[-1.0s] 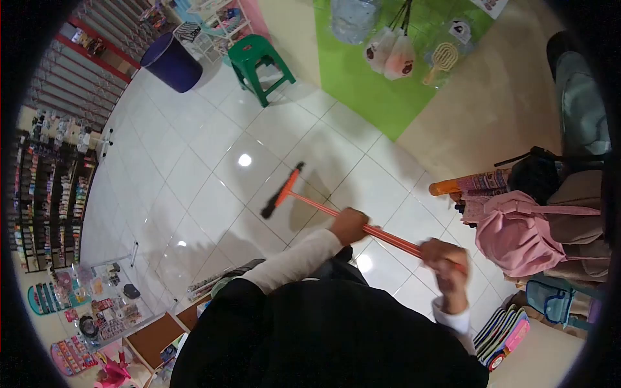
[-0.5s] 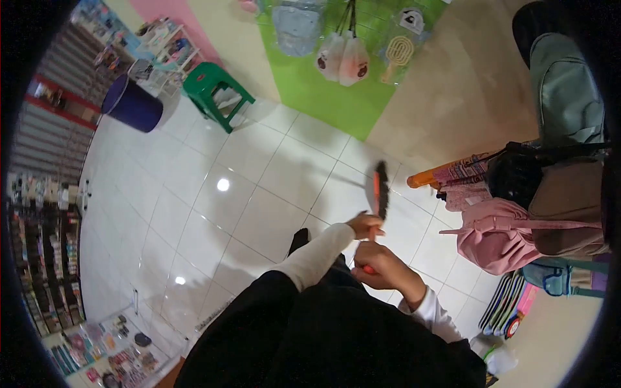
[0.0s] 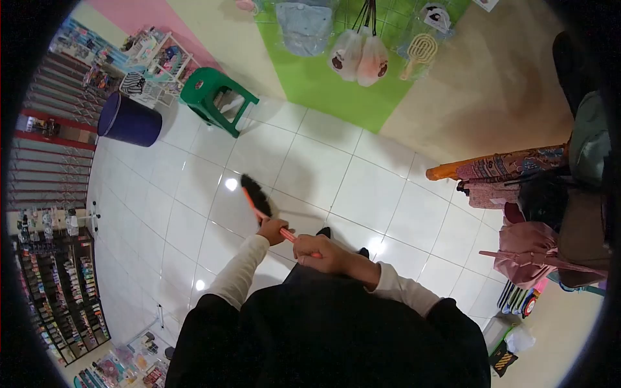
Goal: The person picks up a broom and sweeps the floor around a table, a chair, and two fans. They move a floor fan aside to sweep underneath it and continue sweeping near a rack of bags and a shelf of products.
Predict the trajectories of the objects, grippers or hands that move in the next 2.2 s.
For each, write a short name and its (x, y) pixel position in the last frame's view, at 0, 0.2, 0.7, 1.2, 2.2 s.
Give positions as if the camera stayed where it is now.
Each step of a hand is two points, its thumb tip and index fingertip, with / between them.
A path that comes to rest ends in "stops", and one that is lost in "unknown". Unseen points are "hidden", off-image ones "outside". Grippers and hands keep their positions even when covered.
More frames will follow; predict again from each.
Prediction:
orange broom with black bristles: (269, 224) (262, 214) (421, 200) (407, 156) (280, 174)
left hand: (293, 232)/(283, 233) (299, 225)/(293, 223) (438, 233)/(431, 228) (404, 184)/(400, 176) (343, 174)/(330, 178)
right hand: (300, 261)/(303, 258) (334, 237)/(336, 239) (469, 234)/(470, 247) (387, 184)/(397, 183) (389, 144)/(402, 158)

